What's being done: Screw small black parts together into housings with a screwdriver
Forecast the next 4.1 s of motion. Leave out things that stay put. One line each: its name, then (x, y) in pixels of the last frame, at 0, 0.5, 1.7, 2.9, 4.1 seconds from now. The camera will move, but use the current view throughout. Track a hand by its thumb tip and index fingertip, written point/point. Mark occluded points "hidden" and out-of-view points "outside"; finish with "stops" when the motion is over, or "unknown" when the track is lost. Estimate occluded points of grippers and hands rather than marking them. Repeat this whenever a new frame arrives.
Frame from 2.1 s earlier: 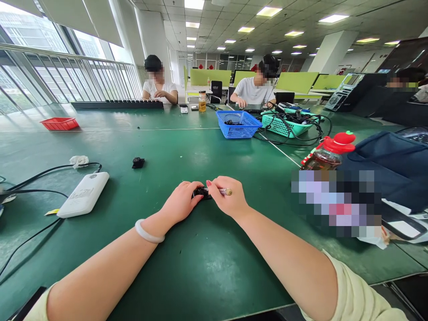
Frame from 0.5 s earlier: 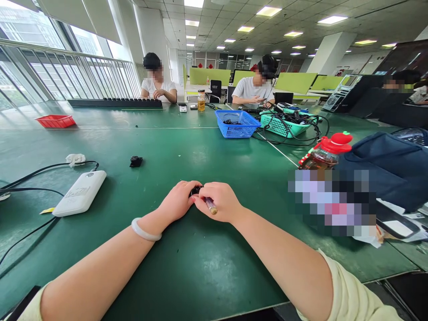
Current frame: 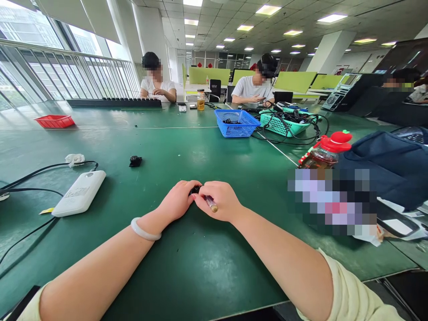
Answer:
small screwdriver with gold cap: (210, 202) (214, 196) (201, 215) (213, 188) (214, 191)
right hand: (194, 196)/(206, 205) (200, 188)/(213, 200) (186, 214)/(200, 212) (198, 183)/(206, 195) (199, 184)/(206, 197)

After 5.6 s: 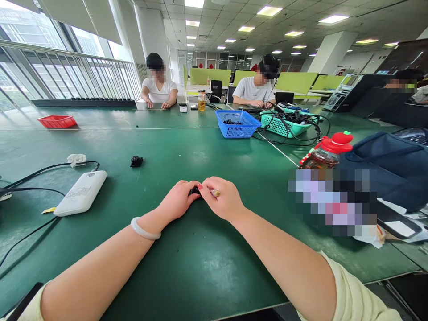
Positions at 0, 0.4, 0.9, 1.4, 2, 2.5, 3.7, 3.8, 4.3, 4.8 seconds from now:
small screwdriver with gold cap: (214, 193) (213, 192) (214, 193) (214, 193) (218, 188) (202, 210) (217, 180) stops
right hand: (199, 184)/(205, 198) (199, 184)/(205, 198) (199, 184)/(205, 197) (199, 184)/(205, 197) (207, 179)/(210, 196) (187, 206)/(197, 206) (208, 175)/(219, 165) (207, 176)/(218, 166) (203, 178)/(214, 171) (202, 180)/(213, 175)

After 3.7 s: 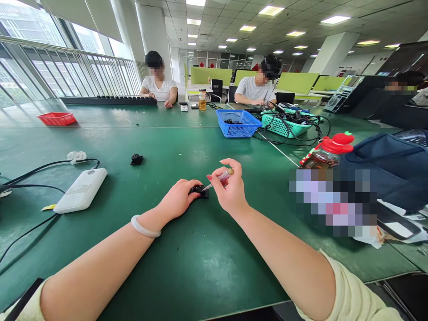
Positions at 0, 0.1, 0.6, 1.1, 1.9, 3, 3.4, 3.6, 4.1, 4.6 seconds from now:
small screwdriver with gold cap: (218, 179) (218, 180) (218, 180) (217, 180) (192, 203) (186, 221) (185, 230) (186, 231) (214, 183) (219, 176)
right hand: (209, 174)/(220, 164) (208, 175)/(219, 165) (205, 177)/(216, 170) (204, 179)/(214, 174) (194, 201)/(190, 203) (185, 219)/(183, 219) (184, 228)/(187, 226) (184, 230)/(187, 228) (206, 181)/(208, 186) (218, 166)/(222, 174)

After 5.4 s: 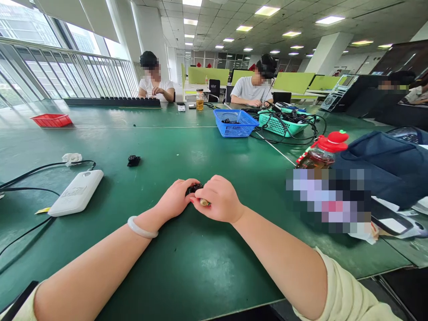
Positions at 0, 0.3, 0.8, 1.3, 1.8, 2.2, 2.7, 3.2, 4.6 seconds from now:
small screwdriver with gold cap: (203, 202) (217, 177) (223, 175) (218, 180) (194, 216) (217, 179) (213, 181) (216, 184) (209, 174)
small black plastic part: (194, 187) (196, 188) (197, 188) (196, 189) (194, 188) (199, 182) (196, 172) stops
left hand: (195, 193)/(200, 187) (196, 193)/(200, 186) (196, 193)/(200, 187) (197, 193)/(200, 187) (194, 198)/(201, 187) (196, 193)/(198, 177) (198, 198)/(199, 175) (198, 197)/(200, 176) (200, 195)/(200, 180)
right hand: (195, 195)/(201, 200) (218, 166)/(221, 175) (231, 158)/(231, 170) (222, 165)/(222, 175) (185, 213)/(196, 214) (213, 172)/(212, 184) (213, 168)/(212, 183) (215, 168)/(215, 186) (206, 175)/(203, 173)

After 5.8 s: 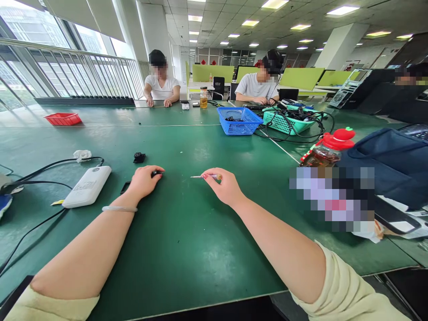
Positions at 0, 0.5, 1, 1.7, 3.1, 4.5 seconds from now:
flat black plastic housing: (126, 187) (119, 188) (113, 188) hidden hidden hidden
small black plastic part: (155, 174) (124, 166) (124, 176) (124, 176) (125, 177) (129, 175)
left hand: (160, 174)/(162, 172) (131, 165)/(129, 163) (122, 165)/(115, 154) (116, 172)/(120, 170) (123, 166)/(116, 169) (127, 171)/(124, 163)

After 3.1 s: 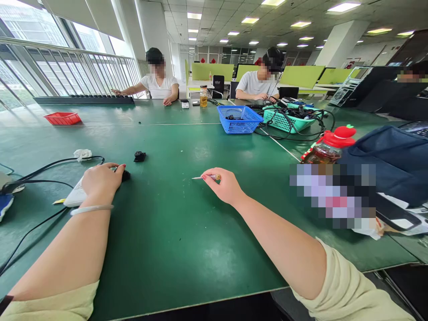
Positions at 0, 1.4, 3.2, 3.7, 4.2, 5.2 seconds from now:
small screwdriver with gold cap: (208, 177) (208, 178) (207, 178) (208, 178) (208, 178) (199, 192)
left hand: (124, 165)/(117, 168) (128, 169)/(124, 162) (133, 168)/(123, 170) (126, 176)/(109, 173) (123, 177)/(111, 177) (139, 173)/(127, 175)
right hand: (204, 177)/(201, 180) (204, 177)/(201, 181) (204, 178)/(201, 182) (204, 177)/(201, 181) (204, 177)/(201, 181) (195, 198)/(197, 197)

